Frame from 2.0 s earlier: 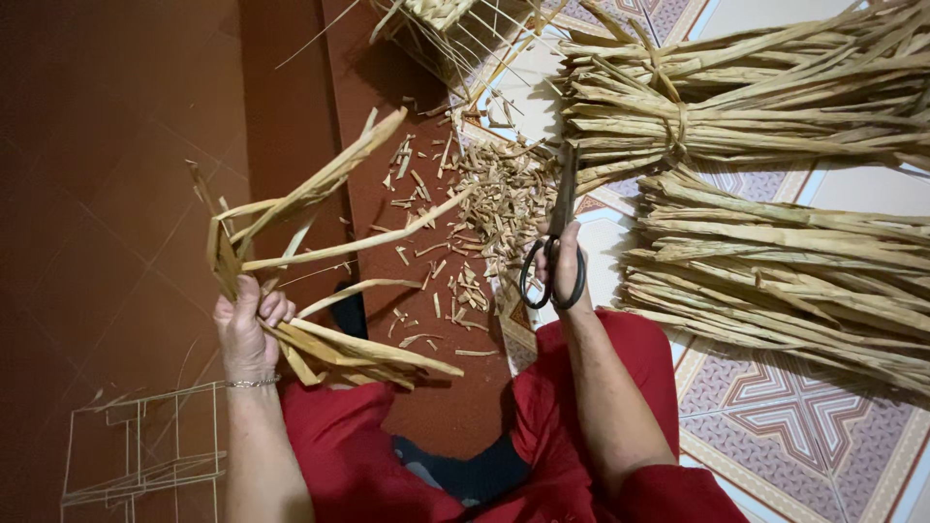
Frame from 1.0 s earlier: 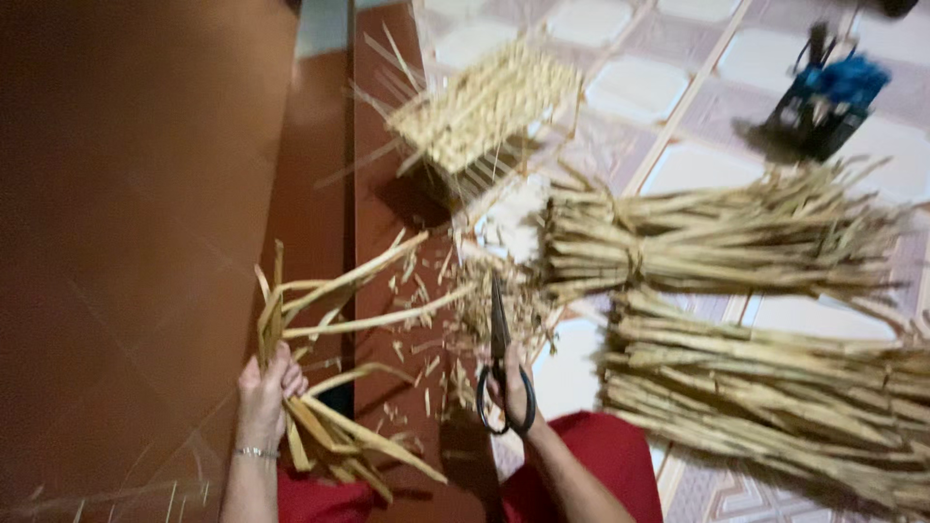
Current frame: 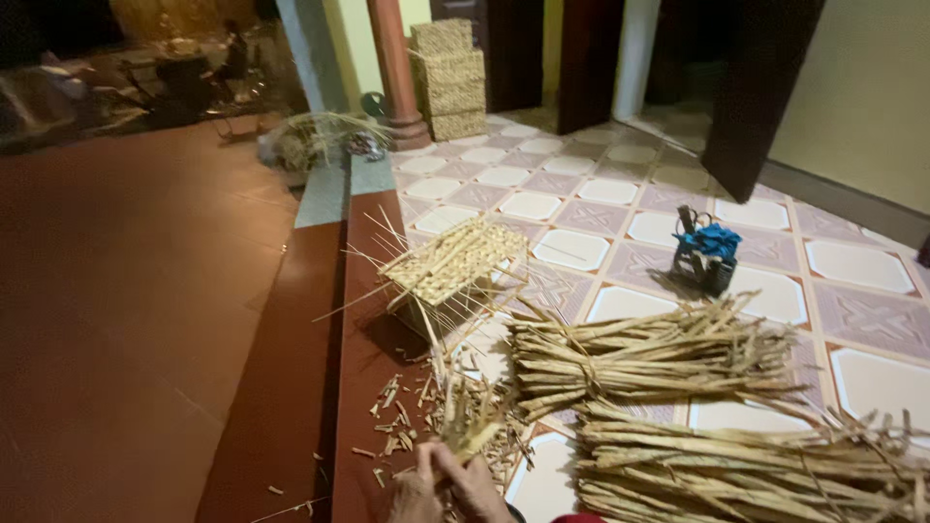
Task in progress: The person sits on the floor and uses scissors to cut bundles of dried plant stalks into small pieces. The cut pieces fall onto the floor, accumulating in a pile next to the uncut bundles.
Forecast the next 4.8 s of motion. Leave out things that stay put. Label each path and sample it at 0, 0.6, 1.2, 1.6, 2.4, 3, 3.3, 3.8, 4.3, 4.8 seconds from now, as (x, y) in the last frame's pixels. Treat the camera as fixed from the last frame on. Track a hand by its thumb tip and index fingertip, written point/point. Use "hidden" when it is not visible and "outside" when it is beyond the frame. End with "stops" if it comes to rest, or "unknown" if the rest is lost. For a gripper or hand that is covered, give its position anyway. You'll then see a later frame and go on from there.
handful of dried stalks: (465, 433) (610, 419) (744, 441) (814, 450) outside outside outside hidden hidden hidden
right hand: (441, 450)/(430, 450) (602, 405)/(584, 413) (690, 431)/(682, 434) unknown

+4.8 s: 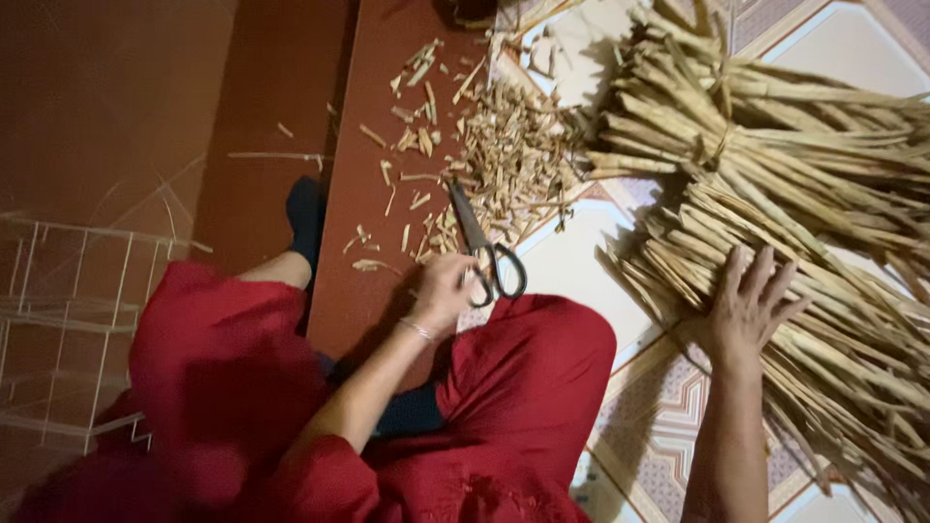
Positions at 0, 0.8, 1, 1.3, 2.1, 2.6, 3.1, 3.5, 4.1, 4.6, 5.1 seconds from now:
black-handled scissors: (478, 247) (493, 218) (508, 208) (587, 187) (523, 187) (590, 170) (624, 145) (704, 144) (689, 133) (642, 131) (622, 135)
pile of cut stalk pieces: (501, 157) (501, 157) (501, 157) (501, 157) (483, 139) (447, 144) (419, 130) (408, 123) (414, 116) (399, 96) (375, 113)
left hand: (478, 277)/(478, 261) (456, 240)/(459, 232) (464, 238)/(468, 228) (513, 285)/(521, 280) (494, 233)/(497, 223) (527, 252)/(533, 243) (455, 164)/(448, 140) (550, 187)/(557, 162) (481, 123)/(477, 99) (516, 92)/(529, 76) (526, 71)/(530, 68)
right hand: (733, 298)/(737, 245) (500, 248)/(519, 227) (522, 234)/(542, 213) (578, 220)/(602, 200) (524, 220)/(538, 195) (581, 198)/(600, 179) (612, 186)/(628, 172) (669, 182)/(685, 175) (652, 180)/(671, 169) (613, 180)/(632, 170) (600, 186)/(621, 176)

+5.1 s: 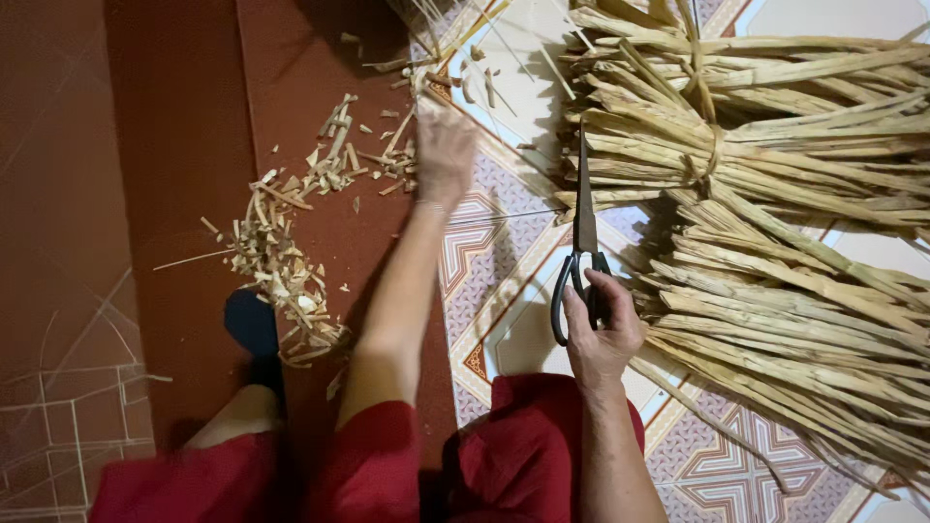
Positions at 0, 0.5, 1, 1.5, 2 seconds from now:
black-handled scissors: (584, 244) (552, 260) (548, 271) (542, 275) (540, 268)
pile of cut stalk pieces: (288, 244) (283, 230) (283, 226) (276, 236) (302, 281)
left hand: (467, 134)/(472, 128) (459, 129)/(450, 96) (414, 108)/(416, 105) (421, 67)/(387, 50) (299, 172)/(295, 161)
right hand: (570, 291)/(592, 277) (550, 307)/(570, 286) (545, 317)/(562, 291) (541, 321)/(559, 294) (542, 312)/(560, 287)

